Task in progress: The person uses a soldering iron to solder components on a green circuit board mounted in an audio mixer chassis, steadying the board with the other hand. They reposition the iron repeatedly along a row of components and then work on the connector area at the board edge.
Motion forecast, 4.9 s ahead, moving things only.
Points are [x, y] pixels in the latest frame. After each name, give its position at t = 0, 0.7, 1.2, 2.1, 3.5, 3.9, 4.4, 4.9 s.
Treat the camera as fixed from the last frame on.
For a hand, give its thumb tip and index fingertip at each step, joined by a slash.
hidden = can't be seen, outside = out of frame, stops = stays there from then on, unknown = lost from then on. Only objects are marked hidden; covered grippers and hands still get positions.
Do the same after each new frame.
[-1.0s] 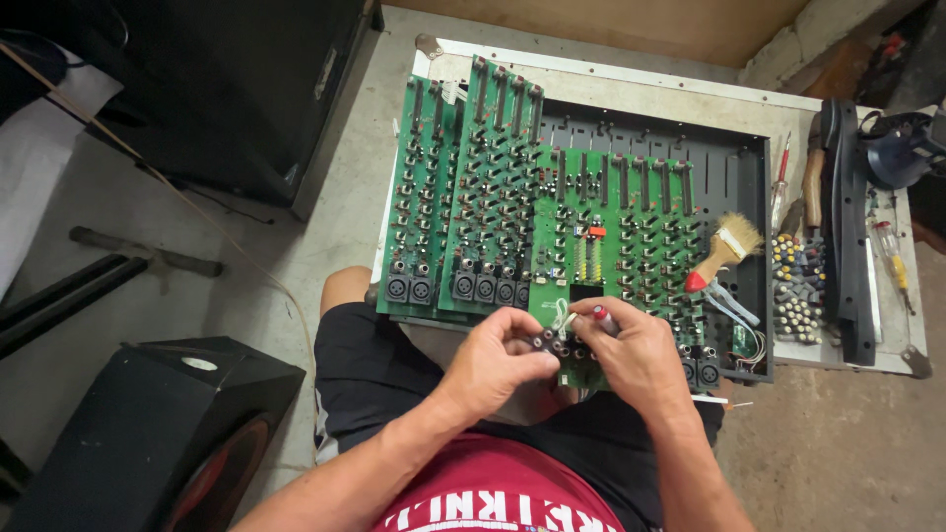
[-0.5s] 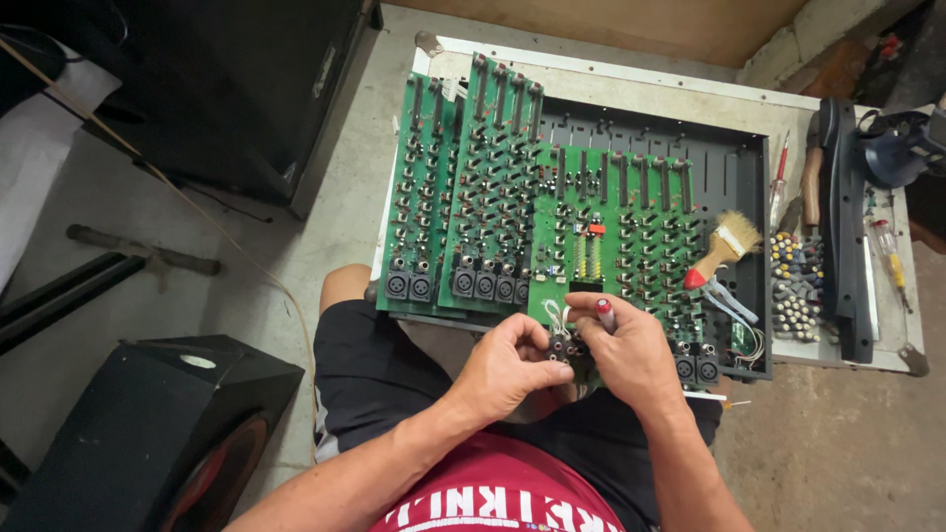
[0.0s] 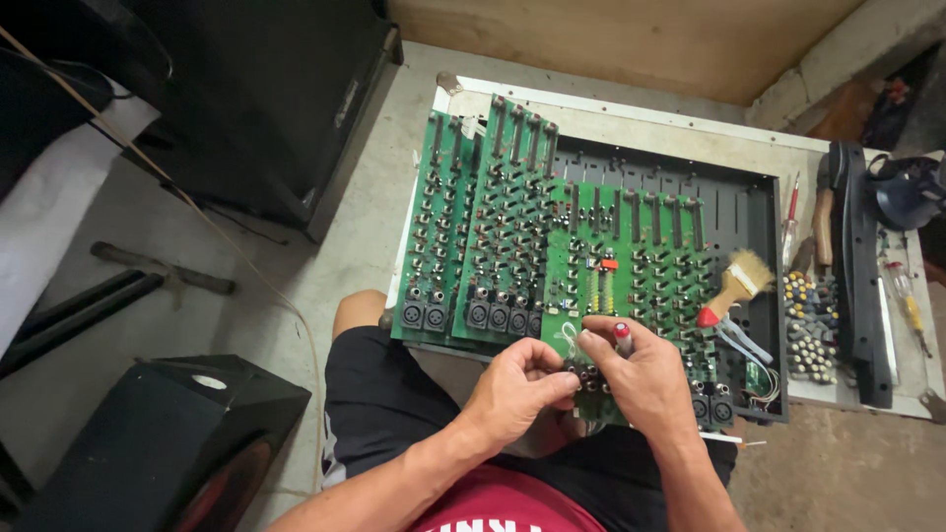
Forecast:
red-capped screwdriver: [622, 340] [626, 329] [611, 322] [602, 336] [593, 325] [602, 319] [598, 315] [600, 306]
small RCA jack module with white wires: [582, 374] [589, 375] [566, 349] [561, 336] [570, 359] [580, 353] [572, 338] [565, 318]
left hand: [570, 377]/[560, 366] [578, 379]/[570, 360] [564, 362]/[558, 344] [557, 351]/[554, 319] [574, 371]/[557, 346] [581, 367]/[570, 340] [569, 349]/[568, 336] [559, 330]/[556, 321]
right hand: [588, 337]/[589, 325] [589, 333]/[591, 330] [595, 325]/[598, 303] [583, 344]/[592, 329] [582, 328]/[583, 313] [594, 318]/[598, 308] [589, 315]/[592, 307] [590, 312]/[603, 313]

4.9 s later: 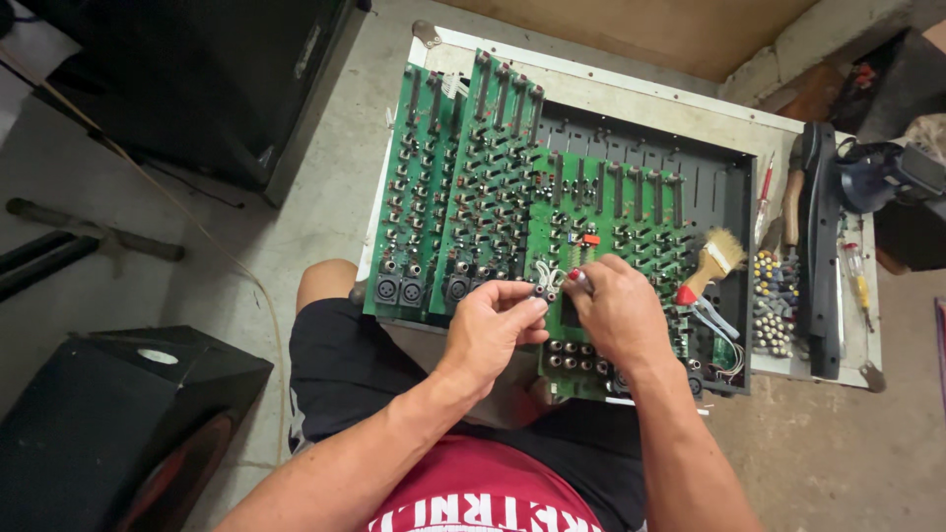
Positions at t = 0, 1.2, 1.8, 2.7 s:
red-capped screwdriver: [581, 279] [559, 299] [563, 298] [576, 308]
small RCA jack module with white wires: [545, 291] [544, 307] [544, 311] [543, 318]
left hand: [539, 303]/[536, 294] [542, 319]/[531, 308] [544, 323]/[531, 311] [541, 336]/[534, 316]
right hand: [570, 285]/[583, 286] [557, 297]/[564, 293] [560, 295]/[560, 290] [550, 322]/[560, 300]

